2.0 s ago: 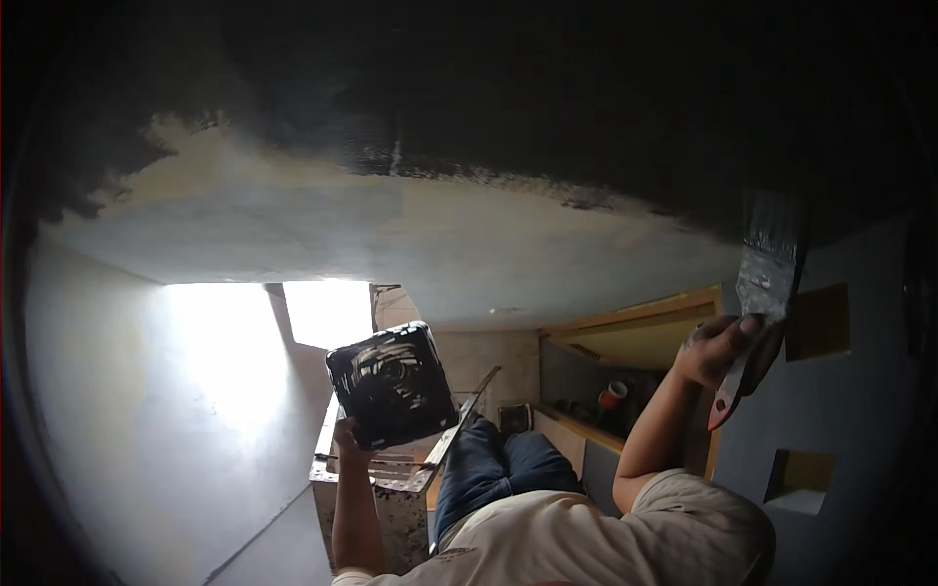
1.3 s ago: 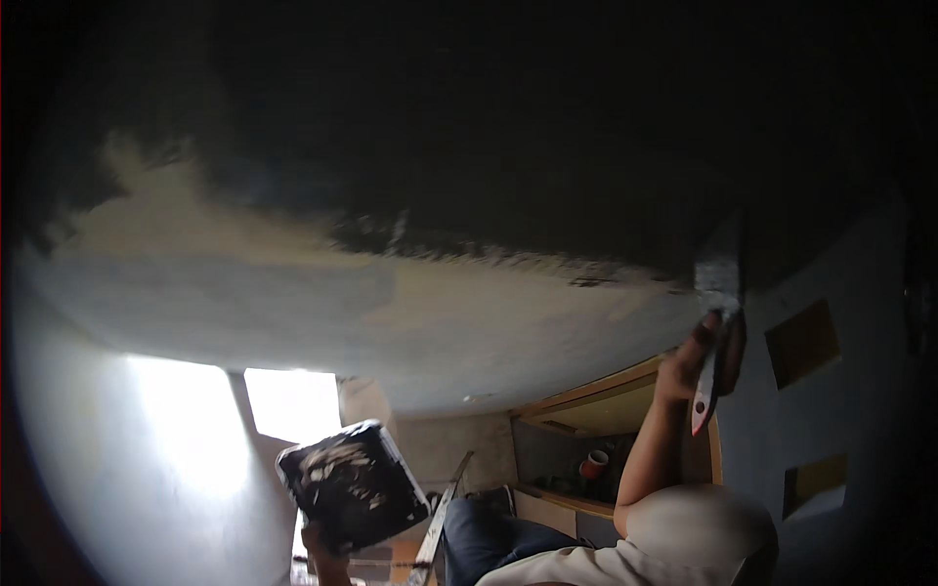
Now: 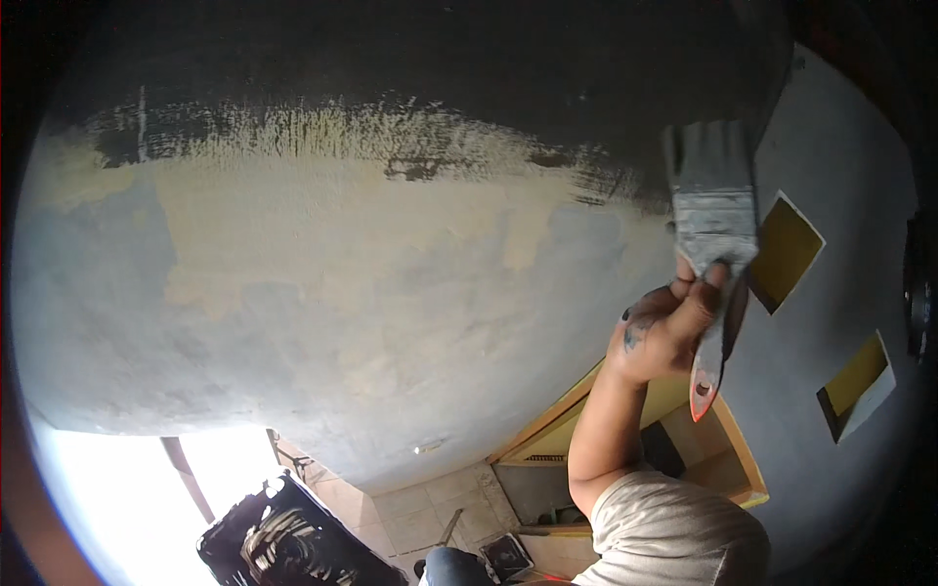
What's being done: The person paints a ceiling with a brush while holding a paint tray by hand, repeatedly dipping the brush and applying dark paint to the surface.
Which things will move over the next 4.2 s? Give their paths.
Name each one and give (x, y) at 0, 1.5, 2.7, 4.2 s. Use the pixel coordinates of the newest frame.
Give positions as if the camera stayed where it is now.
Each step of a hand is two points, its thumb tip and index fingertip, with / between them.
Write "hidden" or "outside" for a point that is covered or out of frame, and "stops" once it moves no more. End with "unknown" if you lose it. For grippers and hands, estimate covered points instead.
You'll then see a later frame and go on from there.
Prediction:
paintbrush with red-tipped handle: (715, 256) (700, 170) (581, 522) (537, 506)
square paint tray: (290, 548) (270, 542) (462, 513) (517, 519)
left hand: outside outside/(240, 554) (448, 578)/(449, 530) (469, 550)/(483, 520)
right hand: (707, 278)/(693, 272) (696, 184)/(689, 152) (560, 517)/(557, 506) (527, 535)/(527, 503)

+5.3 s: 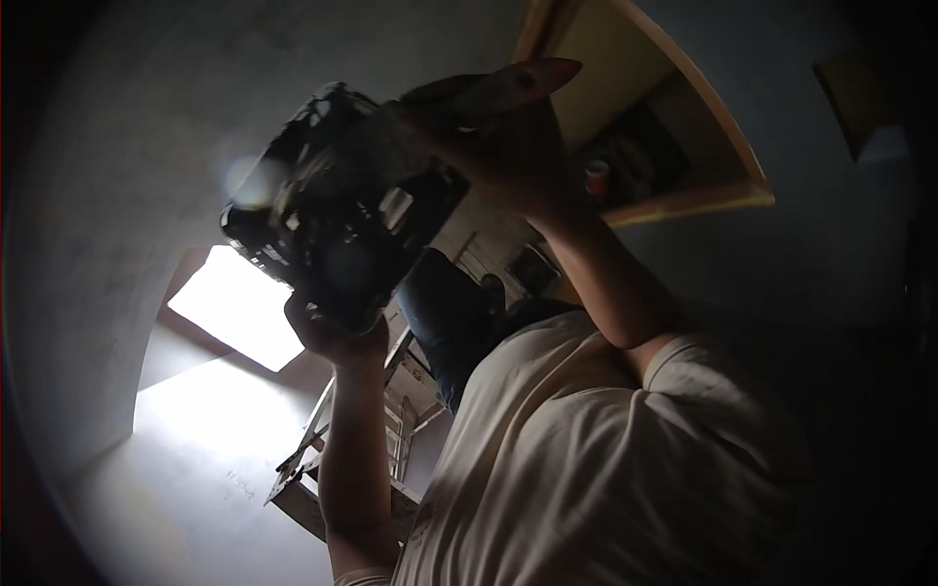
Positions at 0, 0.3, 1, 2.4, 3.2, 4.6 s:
paintbrush with red-tipped handle: (462, 105) (460, 132) (360, 270) (465, 112) (462, 37) outside
square paint tray: (343, 202) (350, 206) (327, 188) (355, 198) (351, 203) (346, 192)
left hand: (301, 294)/(313, 258) (305, 292)/(331, 257) (292, 308)/(290, 266) (346, 281)/(338, 250) (338, 281)/(337, 259) (323, 272)/(335, 229)
right hand: (411, 129)/(412, 117) (418, 156)/(410, 141) (350, 263)/(321, 217) (451, 133)/(447, 108) (444, 37)/(457, 22) outside

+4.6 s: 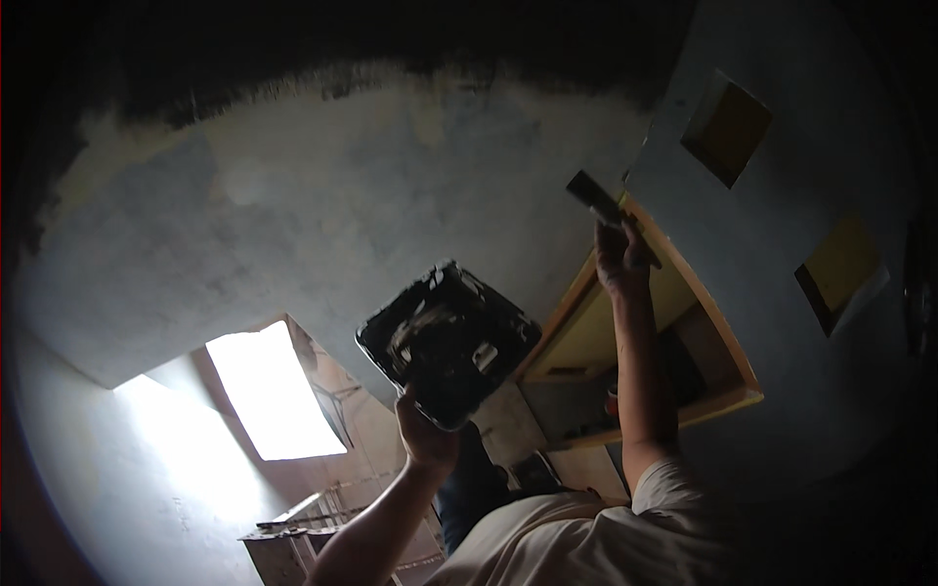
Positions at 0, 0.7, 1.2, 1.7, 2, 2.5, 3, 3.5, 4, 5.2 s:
paintbrush with red-tipped handle: (610, 214) (273, 134) (619, 120) (337, 104) (598, 110) (626, 111) (616, 94) (582, 66) (654, 94) (652, 114)
left hand: (408, 389)/(427, 364) (413, 385)/(418, 365) (442, 397)/(434, 378) (437, 394)/(418, 373) (439, 396)/(429, 376) (412, 400)/(409, 369) (405, 398)/(421, 370) (408, 392)/(425, 368) (412, 389)/(425, 366) (423, 402)/(426, 361)
right hand: (625, 214)/(613, 204) (269, 145)/(257, 124) (581, 100)/(592, 89) (341, 116)/(336, 89) (555, 93)/(558, 83) (613, 113)/(618, 101) (599, 89)/(602, 85) (577, 66)/(581, 58) (649, 86)/(652, 85) (643, 103)/(644, 101)

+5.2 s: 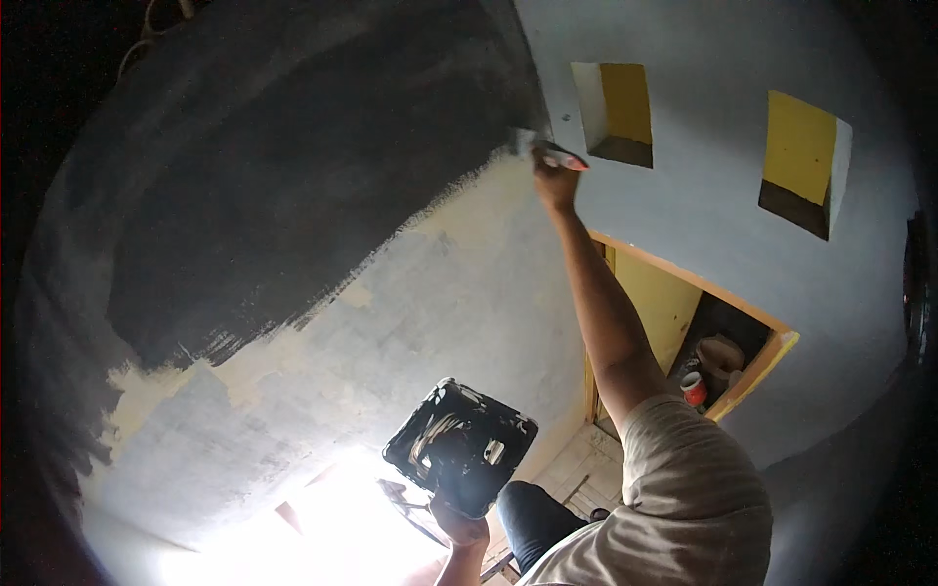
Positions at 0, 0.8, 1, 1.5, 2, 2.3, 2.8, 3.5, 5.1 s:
paintbrush with red-tipped handle: (547, 149) (566, 138) (534, 170) (568, 159) (567, 167) (556, 158) (562, 155) (574, 140) (550, 89)
right hand: (533, 144)/(534, 142) (555, 138)/(557, 134) (522, 165)/(525, 160) (557, 156)/(560, 147) (561, 159)/(562, 155) (551, 151)/(552, 146) (554, 150)/(558, 149) (560, 131)/(568, 131) (538, 87)/(549, 80)

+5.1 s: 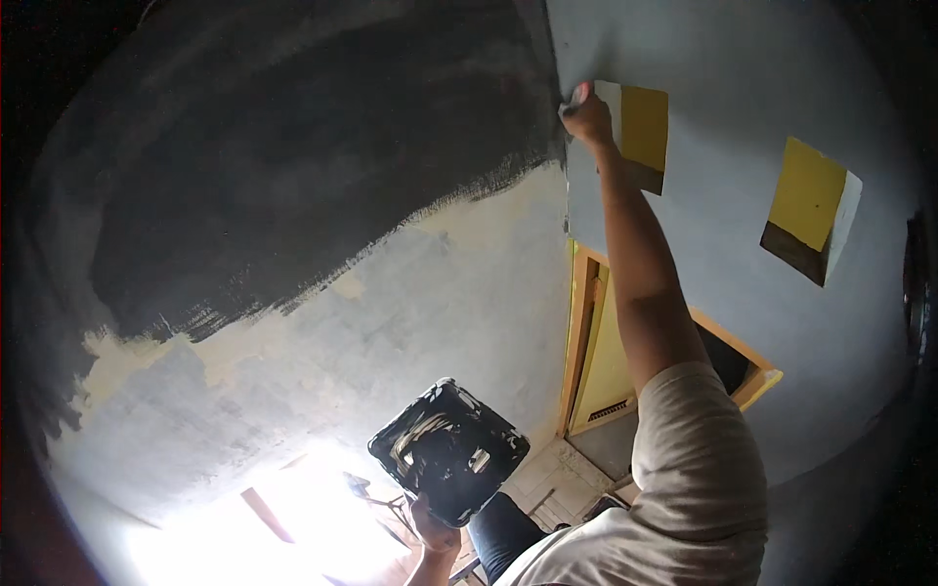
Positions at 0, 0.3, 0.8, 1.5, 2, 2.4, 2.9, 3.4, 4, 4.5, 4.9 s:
paintbrush with red-tipped handle: (573, 101) (570, 109) (568, 82) (578, 161) (568, 158) (583, 191) (580, 235) (578, 223) (579, 229) (579, 170) (570, 361)
square paint tray: (448, 450) (449, 451) (448, 450) (448, 451) (448, 453) (446, 460) (448, 456) (447, 472) (447, 467) (449, 459) (450, 456)
left hand: (418, 494)/(431, 472) (421, 494)/(426, 468) (419, 495)/(427, 470) (418, 493)/(434, 471) (427, 502)/(429, 481) (447, 520)/(418, 501) (438, 524)/(423, 495) (460, 534)/(413, 525) (451, 534)/(415, 509) (418, 512)/(427, 484) (442, 506)/(431, 479)
right hand: (562, 97)/(574, 91) (562, 99)/(573, 97) (555, 95)/(569, 91) (568, 164)/(575, 156) (562, 157)/(565, 148) (572, 187)/(575, 180) (575, 232)/(578, 226) (570, 223)/(574, 217) (568, 224)/(572, 217) (562, 169)/(566, 165) (566, 359)/(563, 358)

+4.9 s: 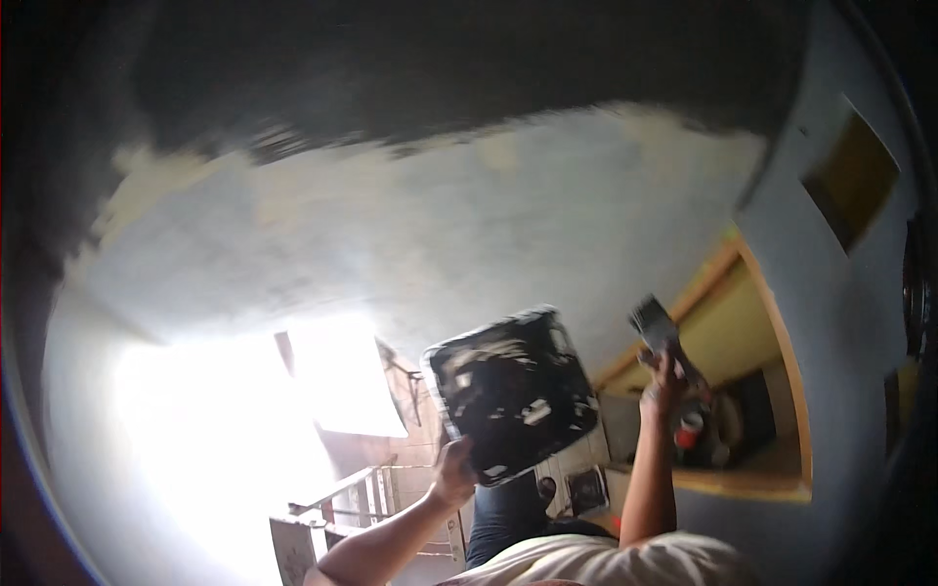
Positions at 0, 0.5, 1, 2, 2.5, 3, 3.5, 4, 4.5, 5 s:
paintbrush with red-tipped handle: (667, 344) (663, 315) (692, 337) (651, 370) (606, 371) (636, 383) (567, 417) (527, 442) (536, 412) (552, 392)
square paint tray: (510, 394) (517, 388) (518, 386) (502, 393) (500, 402) (504, 401) (486, 403) (485, 394) (506, 405) (510, 411)
left hand: (475, 447)/(477, 410) (480, 423)/(478, 393) (485, 422)/(485, 393) (473, 430)/(474, 395) (472, 443)/(471, 408) (465, 447)/(468, 411) (447, 451)/(459, 408) (462, 440)/(475, 415) (463, 444)/(476, 408) (464, 448)/(474, 405)
right hand: (666, 342)/(661, 336) (654, 328)/(655, 313) (695, 361)/(692, 326) (637, 377)/(640, 351) (594, 374)/(592, 352) (622, 396)/(624, 367) (543, 417)/(541, 400) (502, 439)/(505, 429) (505, 452)/(508, 426) (527, 407)/(521, 389)

